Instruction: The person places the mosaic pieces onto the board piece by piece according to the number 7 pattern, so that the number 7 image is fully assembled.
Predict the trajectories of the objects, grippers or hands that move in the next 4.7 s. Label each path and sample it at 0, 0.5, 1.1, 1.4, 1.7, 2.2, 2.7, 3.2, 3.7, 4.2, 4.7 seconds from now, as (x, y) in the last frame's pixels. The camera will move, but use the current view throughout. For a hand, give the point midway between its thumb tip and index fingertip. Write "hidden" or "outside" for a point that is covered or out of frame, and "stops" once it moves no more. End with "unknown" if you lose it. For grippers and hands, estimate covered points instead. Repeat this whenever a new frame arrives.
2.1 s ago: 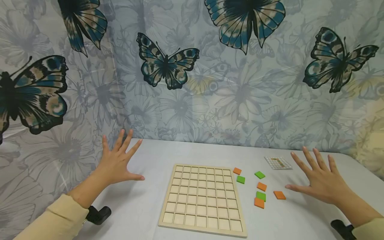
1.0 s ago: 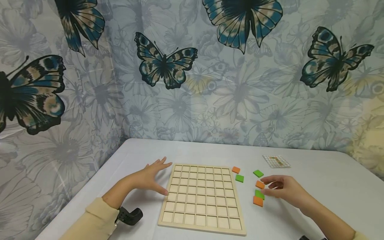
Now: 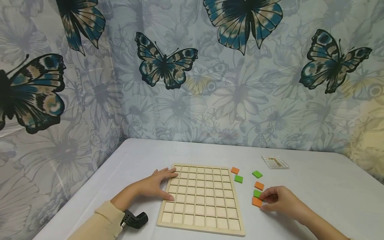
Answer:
orange square tile: (257, 202) (258, 202) (252, 195) (245, 189) (236, 183) (218, 176) (204, 173) (194, 172) (192, 174) stops
right hand: (266, 205) (266, 206) (261, 198) (252, 192) (243, 186) (225, 178) (212, 174) (201, 173) (199, 175) stops

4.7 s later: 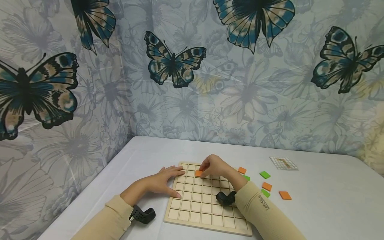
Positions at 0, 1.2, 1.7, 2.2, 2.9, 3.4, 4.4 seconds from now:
right hand: (205, 175) (235, 173) (250, 178) (265, 183) (274, 191) (273, 198) (273, 199)

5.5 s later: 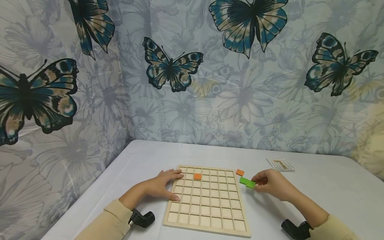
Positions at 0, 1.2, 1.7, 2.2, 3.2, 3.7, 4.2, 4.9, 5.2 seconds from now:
green square tile: (251, 184) (222, 173) (213, 173) (207, 173) (206, 177) stops
right hand: (259, 187) (229, 176) (219, 175) (214, 175) (212, 178) (212, 177) (220, 176) (245, 182) (256, 185)

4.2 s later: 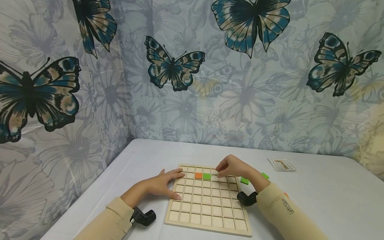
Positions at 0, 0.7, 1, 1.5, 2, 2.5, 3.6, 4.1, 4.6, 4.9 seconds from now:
orange square tile: (286, 195) (286, 195) (286, 195) (286, 195) (286, 195) (286, 195) (286, 199) (286, 198) (282, 192) (277, 188)
right hand: (222, 175) (246, 182) (257, 185) (274, 189) (287, 193) (292, 198) (292, 200) (292, 200) (288, 193) (283, 190)

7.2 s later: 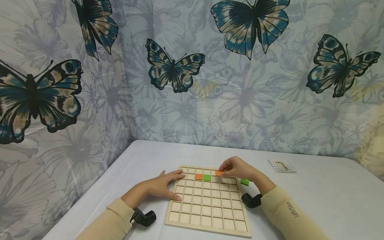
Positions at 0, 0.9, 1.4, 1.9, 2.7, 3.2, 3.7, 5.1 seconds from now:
right hand: (225, 175) (220, 179) (220, 180) (220, 179) (232, 173) (244, 177) (251, 182) (253, 184)

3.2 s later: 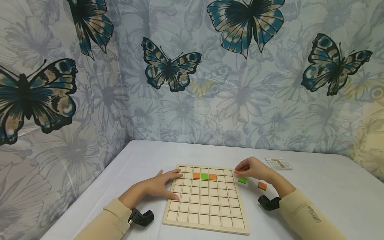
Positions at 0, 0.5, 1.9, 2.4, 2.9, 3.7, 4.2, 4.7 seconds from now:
green square tile: (242, 180) (242, 180) (242, 179) (241, 176) (233, 176) (218, 179) (214, 182) (213, 183)
right hand: (241, 175) (247, 180) (250, 182) (248, 178) (240, 178) (225, 181) (220, 183) (219, 184)

